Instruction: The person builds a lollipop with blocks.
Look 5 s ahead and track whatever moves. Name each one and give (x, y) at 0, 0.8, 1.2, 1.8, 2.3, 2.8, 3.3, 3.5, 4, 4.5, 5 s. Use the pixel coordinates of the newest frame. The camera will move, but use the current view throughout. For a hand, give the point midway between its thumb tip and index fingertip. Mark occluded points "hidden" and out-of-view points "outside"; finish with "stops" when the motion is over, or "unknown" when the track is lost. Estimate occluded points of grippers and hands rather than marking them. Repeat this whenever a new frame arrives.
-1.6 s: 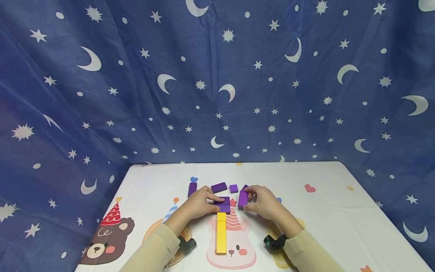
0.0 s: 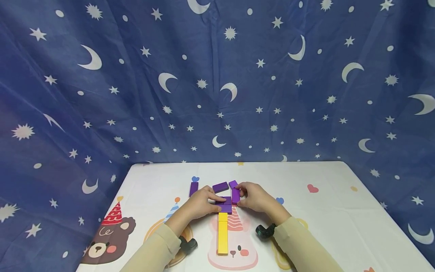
left hand: (223, 205) (224, 205) (223, 205) (223, 204) (223, 204) (223, 205) (224, 204) (223, 203) (222, 202) (216, 199) (212, 193)

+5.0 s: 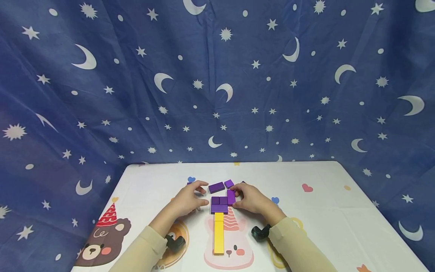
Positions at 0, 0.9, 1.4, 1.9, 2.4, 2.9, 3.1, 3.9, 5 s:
dark purple rectangular block: (216, 187) (216, 187) (216, 187) (217, 187) (216, 187) (216, 187) (216, 188) (216, 187) (208, 191)
left hand: (208, 193) (211, 184) (212, 185) (214, 186) (215, 186) (216, 185) (215, 186) (215, 189) (208, 193)

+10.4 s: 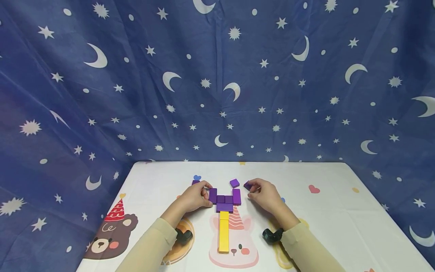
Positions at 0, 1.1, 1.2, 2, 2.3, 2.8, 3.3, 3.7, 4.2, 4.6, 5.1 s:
dark purple square block: (248, 185) (248, 184) (248, 184) (247, 186) (247, 186) (244, 187) (240, 186) (234, 187) (228, 186) (223, 188) (222, 189)
right hand: (248, 189) (248, 184) (249, 185) (249, 186) (249, 187) (246, 188) (242, 187) (236, 187) (229, 188) (225, 189) (223, 190)

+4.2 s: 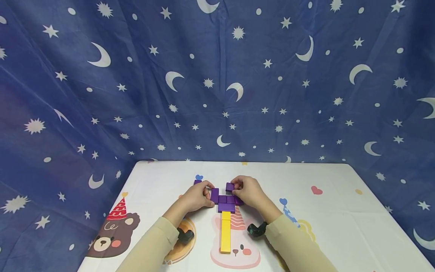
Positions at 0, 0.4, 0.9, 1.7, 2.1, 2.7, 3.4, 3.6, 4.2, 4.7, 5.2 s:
right hand: (231, 188) (227, 189) (225, 190) (224, 190) (224, 189) (232, 186) (237, 193) (237, 195) stops

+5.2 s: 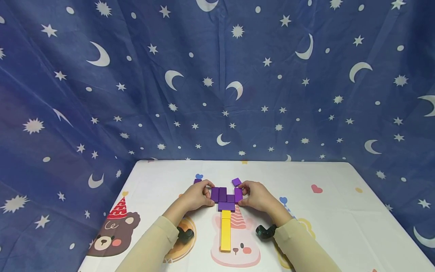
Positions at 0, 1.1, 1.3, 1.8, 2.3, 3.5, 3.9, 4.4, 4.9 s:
right hand: (237, 196) (238, 195) (239, 193) (243, 187) (242, 183) (238, 182) stops

